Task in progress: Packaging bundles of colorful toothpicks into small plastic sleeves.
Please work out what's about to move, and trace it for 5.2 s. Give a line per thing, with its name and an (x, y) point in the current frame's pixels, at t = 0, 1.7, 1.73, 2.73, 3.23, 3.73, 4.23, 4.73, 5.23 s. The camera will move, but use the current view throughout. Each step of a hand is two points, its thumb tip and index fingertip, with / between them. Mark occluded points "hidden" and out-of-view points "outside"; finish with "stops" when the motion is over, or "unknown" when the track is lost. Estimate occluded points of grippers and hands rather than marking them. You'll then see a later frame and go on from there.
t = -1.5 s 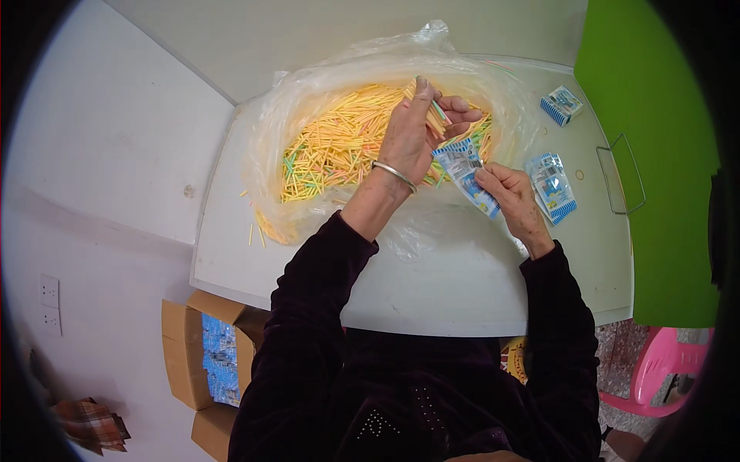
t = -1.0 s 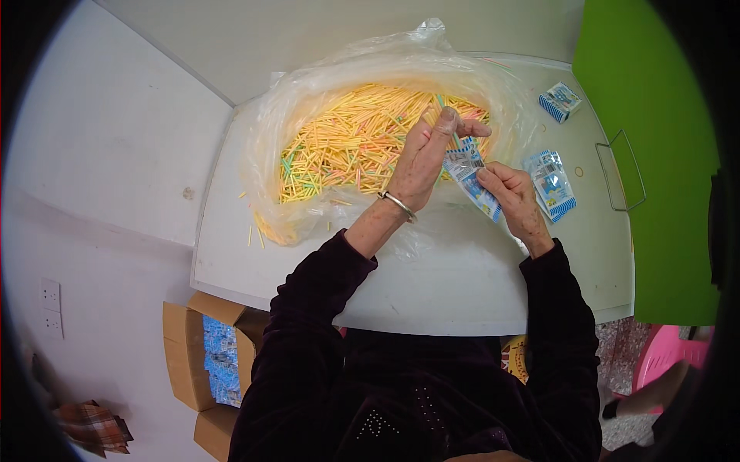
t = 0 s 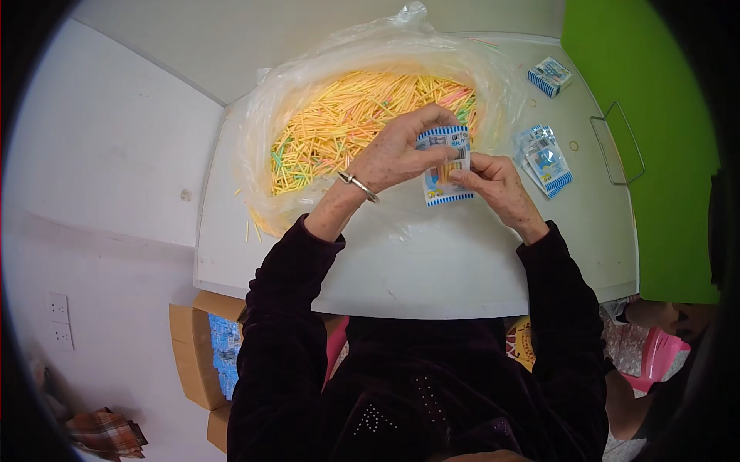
blue and white plastic sleeve: (445, 165) (426, 217) stops
bundle of colorful toothpicks: (446, 171) (427, 222) stops
blue and white plastic sleeve: (546, 159) (542, 158) (542, 158) (551, 115) (473, 105) (454, 118) (454, 118) (461, 149) (474, 166)
bundle of colorful toothpicks: hidden hidden hidden hidden (407, 114) (416, 102) (420, 98) (406, 92) (420, 97)
left hand: (453, 151)/(452, 129) (451, 129)/(439, 105) (451, 127)/(441, 104) (429, 94)/(417, 96) (411, 91)/(415, 95) (408, 81)/(415, 84) (432, 89)/(434, 92) (398, 69)/(410, 75) (411, 73)/(424, 79)
right hand: (455, 173)/(445, 169) (550, 153)/(558, 149) (551, 153)/(557, 149) (560, 126)/(556, 126) (484, 99)/(480, 101) (465, 111)/(452, 105) (456, 109)/(449, 102) (463, 143)/(458, 146) (474, 157)/(467, 160)

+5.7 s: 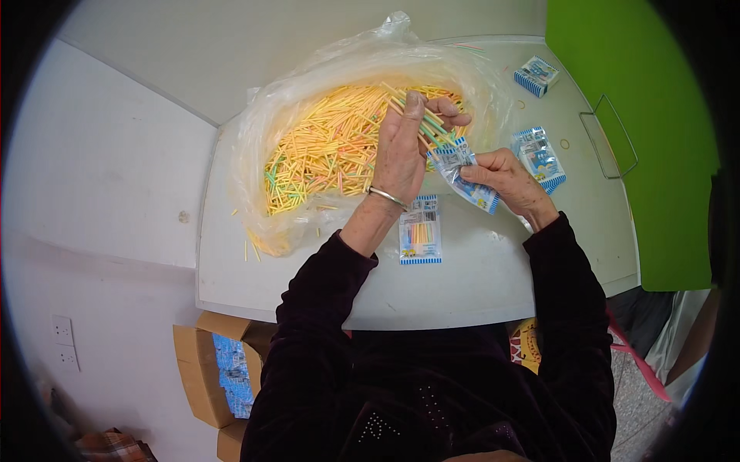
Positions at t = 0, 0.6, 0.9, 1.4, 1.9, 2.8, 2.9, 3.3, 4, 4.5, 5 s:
blue and white plastic sleeve: (465, 176) (465, 181) (464, 182) (466, 189) (460, 185) (442, 147) (433, 135) (440, 146) (483, 117) (485, 122) (466, 143)
bundle of colorful toothpicks: (423, 120) (422, 133) (408, 141) (429, 142) (431, 147) (444, 150) (438, 137) (442, 153) (486, 125) (488, 130) (470, 149)
left hand: (410, 92)/(441, 107) (407, 107)/(438, 120) (390, 118)/(414, 123) (438, 131)/(453, 141) (443, 141)/(455, 143) (439, 140)/(431, 109) (432, 130)/(418, 98) (430, 122)/(422, 107) (424, 155)/(421, 151) (418, 136)/(415, 134) (404, 79)/(395, 64)
right hand: (463, 173)/(451, 172) (464, 178)/(454, 182) (463, 177)/(453, 179) (461, 181)/(453, 183) (459, 175)/(446, 173) (462, 128)/(445, 130) (455, 140)/(442, 137) (446, 154)/(435, 148) (491, 123)/(480, 109) (496, 125)/(485, 117) (477, 143)/(467, 146)

